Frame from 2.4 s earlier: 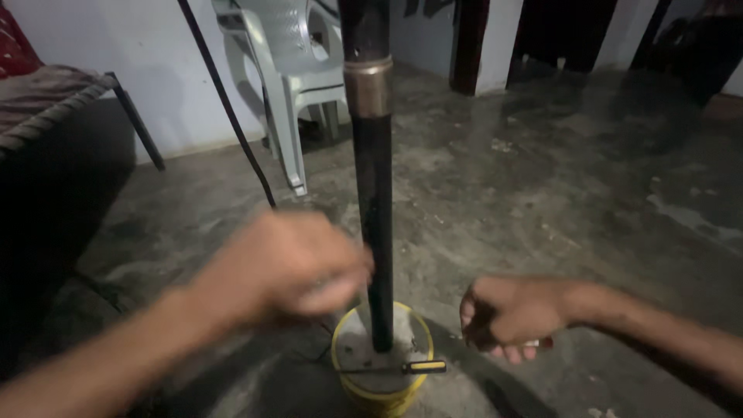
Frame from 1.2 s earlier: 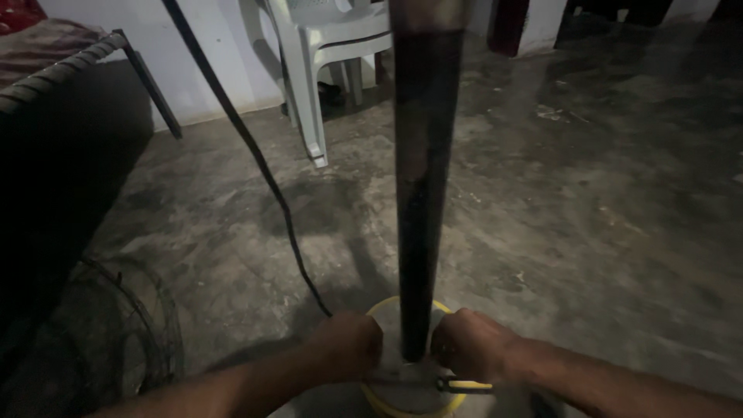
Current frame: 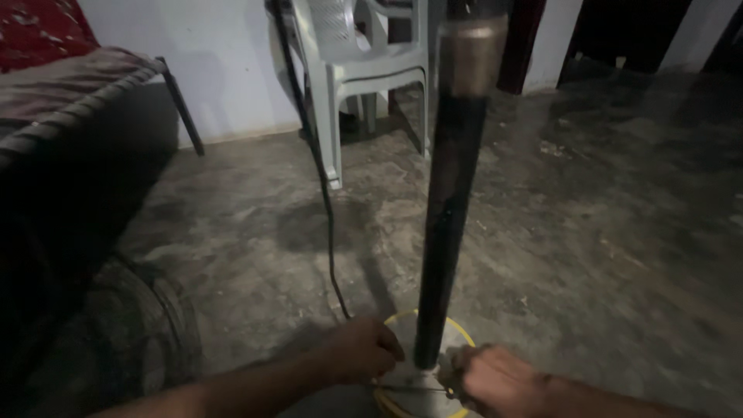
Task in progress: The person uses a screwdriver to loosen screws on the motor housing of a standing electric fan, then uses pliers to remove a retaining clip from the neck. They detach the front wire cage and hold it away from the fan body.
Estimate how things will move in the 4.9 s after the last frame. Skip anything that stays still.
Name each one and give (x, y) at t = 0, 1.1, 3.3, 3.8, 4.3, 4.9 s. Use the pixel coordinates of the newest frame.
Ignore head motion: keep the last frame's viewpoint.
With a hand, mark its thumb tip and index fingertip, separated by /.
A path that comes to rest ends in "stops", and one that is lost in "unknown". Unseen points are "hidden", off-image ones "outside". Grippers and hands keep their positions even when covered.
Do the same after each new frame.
black and yellow screwdriver: (441, 391) (540, 232) hidden (602, 135) (545, 72) hidden
left hand: (390, 361)/(398, 358) (418, 154)/(420, 159) (493, 99)/(499, 108) (507, 62)/(508, 66) (495, 45)/(486, 48) (497, 25)/(508, 52)
right hand: (467, 398)/(462, 385) (632, 257)/(612, 253) unknown

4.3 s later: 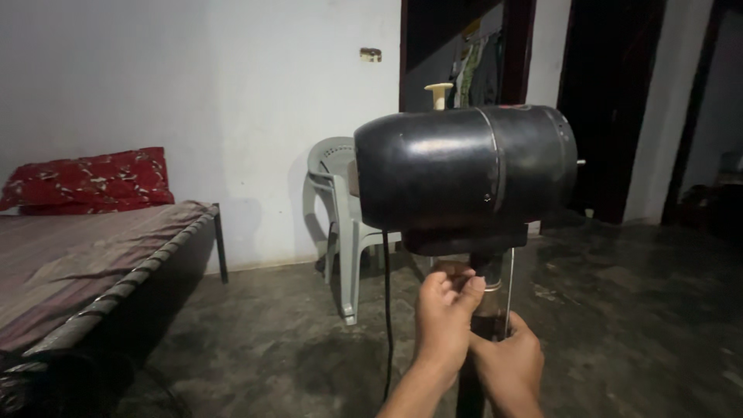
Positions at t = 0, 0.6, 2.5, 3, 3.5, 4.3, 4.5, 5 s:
black and yellow screwdriver: (509, 304) hidden hidden hidden hidden outside outside outside
black fan motor head: (464, 170) (462, 167) (470, 173) (467, 174) (469, 171) (466, 200) stops
left hand: (479, 279)/(474, 274) (479, 275)/(487, 283) (489, 282)/(479, 275) (488, 281)/(469, 271) (485, 281)/(481, 290) (497, 274)/(495, 280) stops
right hand: (460, 328)/(483, 321) (445, 319)/(466, 326) unknown

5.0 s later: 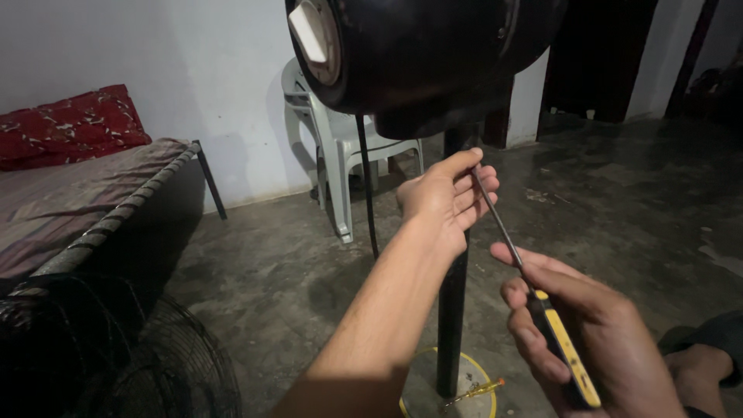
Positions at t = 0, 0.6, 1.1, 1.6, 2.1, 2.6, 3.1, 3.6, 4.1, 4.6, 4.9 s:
black and yellow screwdriver: (529, 286) (521, 375) outside outside outside outside hidden hidden hidden hidden hidden
red-handled pliers: hidden hidden outside outside outside (555, 297) (539, 236) (523, 202) (531, 173) (517, 147) (522, 152)
small metal bolt: (475, 168) hidden hidden outside (513, 382) (497, 288) hidden hidden hidden hidden hidden
left hand: (475, 154)/(476, 163) (479, 196)/(492, 212) (522, 370)/(537, 385) outside (540, 382)/(552, 391) (500, 271)/(515, 288) (453, 190)/(460, 196) (471, 141)/(447, 147) (463, 136)/(457, 132) (461, 146)/(457, 135) (463, 144)/(461, 127)
right hand: (540, 265)/(504, 254) (533, 392)/(532, 396) outside outside outside (498, 289)/(508, 292) (483, 224)/(490, 218) (466, 194)/(472, 194) (477, 167)/(482, 167) (466, 144)/(470, 147) (471, 148)/(479, 157)

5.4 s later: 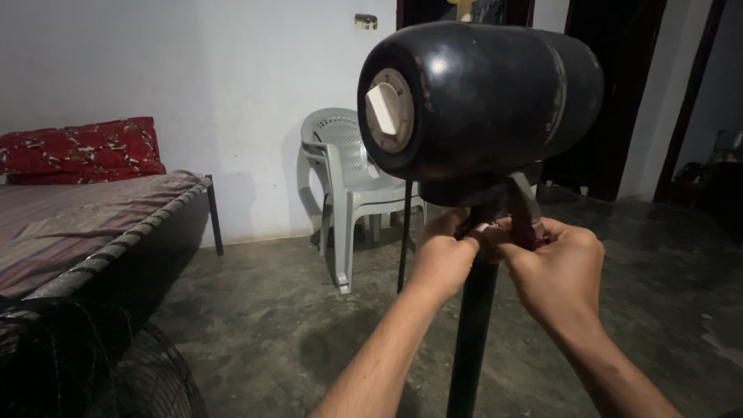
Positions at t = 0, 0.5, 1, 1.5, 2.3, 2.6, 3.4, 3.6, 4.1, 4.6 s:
red-handled pliers: (529, 228) (531, 228) (529, 222) (526, 231) (519, 229) (519, 229) (506, 242) (512, 242) (506, 243) (505, 240)
right hand: (498, 239)/(500, 234) (501, 239)/(503, 233) (497, 234)/(499, 228) (497, 224)/(503, 237) (500, 220)/(503, 247) (494, 218)/(502, 232) (495, 238)/(497, 226) (493, 234)/(499, 230) (496, 235)/(501, 226) (494, 227)/(504, 241)

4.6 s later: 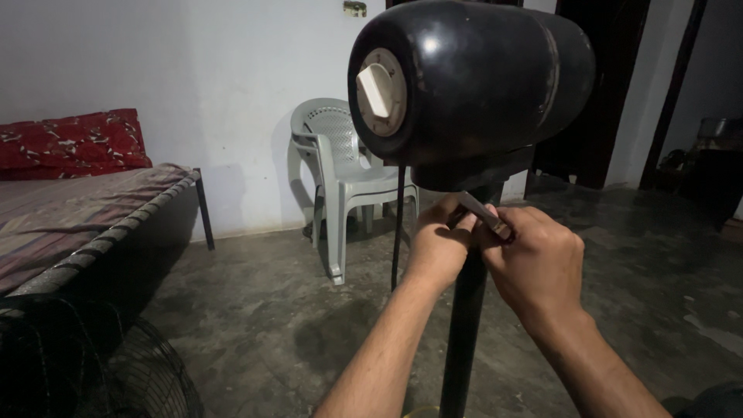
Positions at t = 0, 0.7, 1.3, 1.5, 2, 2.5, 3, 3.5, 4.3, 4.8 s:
red-handled pliers: (497, 226) (494, 224) (499, 217) (545, 257) (571, 332) (550, 258) (548, 258) (540, 254) (529, 263) (530, 260)
left hand: (474, 215)/(478, 212) (475, 216)/(475, 212) (473, 214)/(476, 210) (480, 216)/(474, 200) (466, 240)/(461, 245) (505, 237)/(525, 242) (495, 226)/(515, 234) (491, 222)/(506, 229) (479, 207)/(483, 227) (487, 207)/(503, 221)
right hand: (486, 213)/(496, 227) (482, 221)/(495, 216) (494, 227)/(500, 225) (510, 257)/(521, 272) (569, 329)/(565, 329) (527, 247)/(532, 274) (529, 250)/(542, 269) (511, 242)/(528, 269) (527, 229)/(515, 228) (500, 271)/(512, 295)

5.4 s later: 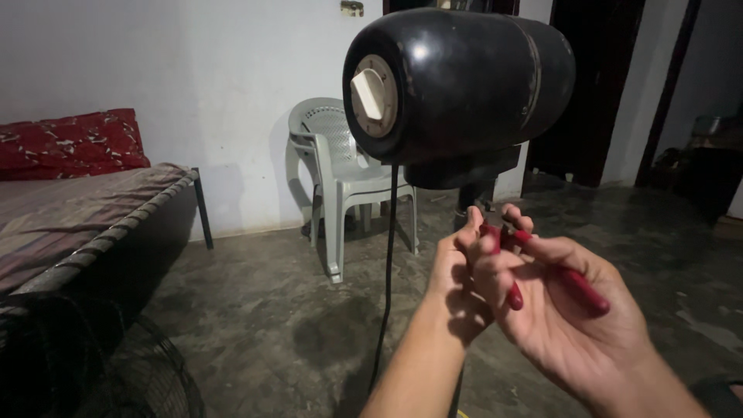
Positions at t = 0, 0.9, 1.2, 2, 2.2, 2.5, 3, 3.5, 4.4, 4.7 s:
red-handled pliers: (517, 246) (511, 247) (509, 244) (514, 245) (514, 254) (514, 254) (507, 257) (508, 265) stops
left hand: (472, 200)/(513, 213) (486, 217)/(508, 218) (491, 218)/(504, 222) (472, 212)/(511, 220) (485, 213)/(508, 229) (494, 214)/(500, 229) (473, 219)/(509, 218) (486, 219)/(504, 230) (497, 218)/(502, 226) (505, 223)/(506, 231)
right hand: (535, 239)/(510, 222) (549, 274)/(494, 265) (548, 271)/(489, 272) (569, 257)/(514, 238) (545, 254)/(504, 270) (504, 285)/(530, 305) (559, 283)/(502, 259) (485, 303)/(544, 325) (544, 295)/(492, 303) (577, 299)/(479, 292)

